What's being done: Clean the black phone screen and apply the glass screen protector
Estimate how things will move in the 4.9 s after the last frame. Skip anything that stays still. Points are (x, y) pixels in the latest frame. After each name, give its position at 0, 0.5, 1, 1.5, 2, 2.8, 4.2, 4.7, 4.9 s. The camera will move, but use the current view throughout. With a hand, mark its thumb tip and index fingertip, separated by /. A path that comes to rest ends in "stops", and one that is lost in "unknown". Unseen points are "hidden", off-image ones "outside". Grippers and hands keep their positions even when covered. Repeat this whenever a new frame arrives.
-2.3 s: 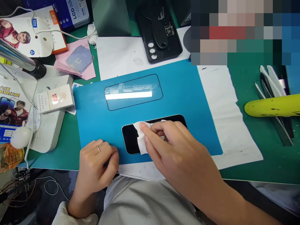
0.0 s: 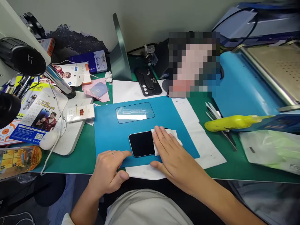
white cleaning cloth: (164, 140) (143, 142) (172, 137) (146, 140) (172, 136) (151, 139) (154, 148) (164, 144) (162, 138)
left hand: (128, 176)/(132, 157) (115, 161)/(119, 139) (120, 159)/(124, 141) (117, 154)/(122, 141) (123, 159)/(128, 144) (121, 157)/(124, 141) (120, 162)/(126, 147) unknown
right hand: (149, 158)/(152, 131) (129, 176)/(127, 138) (152, 161)/(157, 128) (130, 178)/(130, 136) (155, 163)/(163, 128) (134, 178)/(135, 133) (156, 171)/(151, 155) (162, 159)/(159, 151) (160, 151)/(161, 148)

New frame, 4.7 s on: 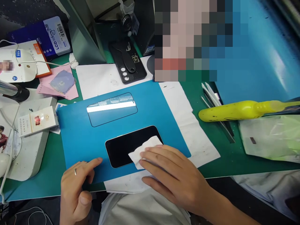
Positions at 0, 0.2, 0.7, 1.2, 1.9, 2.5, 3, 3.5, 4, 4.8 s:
white cleaning cloth: (145, 152) (143, 143) (144, 144) (144, 144) (149, 148) (134, 146) (127, 145) (131, 151) (126, 154) (113, 153)
right hand: (143, 173)/(139, 163) (140, 164)/(141, 157) (137, 167)/(141, 157) (134, 172)/(141, 158) (140, 178)/(145, 161) (127, 177)/(133, 161) (122, 174)/(126, 159) (121, 181)/(127, 162) (116, 185)/(122, 168) (101, 188)/(105, 160)

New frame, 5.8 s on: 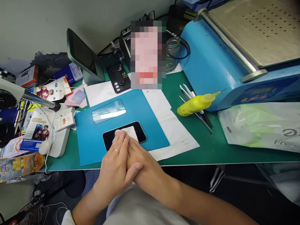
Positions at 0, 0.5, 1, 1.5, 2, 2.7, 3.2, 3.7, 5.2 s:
white cleaning cloth: (127, 136) (118, 141) (134, 131) (124, 133) (128, 130) (125, 130) (129, 131) stops
left hand: (137, 161)/(129, 134) (118, 147)/(122, 136) (128, 139)/(124, 141) (126, 138)/(126, 142) (132, 135)/(128, 138) (131, 135)/(127, 137) (133, 136)/(128, 138) stops
right hand: (117, 154)/(111, 134) (130, 159)/(127, 154) (146, 145)/(139, 143) (137, 153)/(129, 145) (159, 145)/(152, 138) (157, 144)/(152, 136) stops

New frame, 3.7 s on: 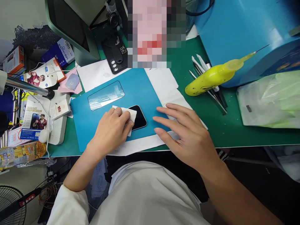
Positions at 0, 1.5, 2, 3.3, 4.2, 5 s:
white cleaning cloth: (126, 117) (125, 116) (136, 115) (138, 114) (135, 117) (140, 116)
left hand: (130, 121)/(126, 124) (131, 120)/(126, 124) (142, 119)/(137, 123) (143, 119)/(136, 124) (140, 121)/(134, 127) (149, 118)/(143, 122)
right hand: (156, 128)/(153, 120) (157, 128)/(152, 120) (156, 127)/(148, 122) (157, 126)/(149, 116) stops

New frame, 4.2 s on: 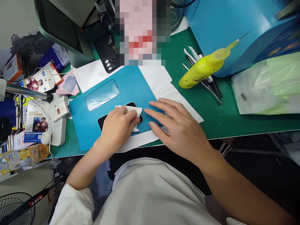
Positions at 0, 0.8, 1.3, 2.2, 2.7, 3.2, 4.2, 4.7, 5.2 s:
white cleaning cloth: (131, 115) (136, 113) (134, 113) (132, 115) (125, 119) (107, 129) (113, 119) (106, 122) (99, 129)
left hand: (136, 118)/(131, 124) (144, 115)/(139, 119) (141, 117)/(135, 122) (139, 117)/(134, 123) (130, 124)/(125, 128) (112, 132)/(111, 137) (128, 128)/(124, 125) (115, 127)/(112, 129) (97, 129)/(99, 132)
right hand: (152, 122)/(144, 111) (148, 124)/(142, 111) (148, 123)/(143, 111) (149, 124)/(143, 111) (149, 124)/(144, 112) (147, 125)/(143, 113) (148, 126)/(141, 113) (147, 127)/(137, 113) (132, 123)/(120, 109)

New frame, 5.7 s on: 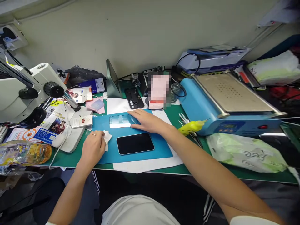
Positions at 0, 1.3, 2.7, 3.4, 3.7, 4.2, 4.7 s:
glass screen protector: (123, 120) (142, 149) (139, 145) stops
left hand: (103, 137)/(106, 138) (154, 177)/(141, 134) (128, 155)/(124, 138) stops
right hand: (131, 125)/(126, 112) (145, 166)/(148, 133) (149, 150)/(141, 133) stops

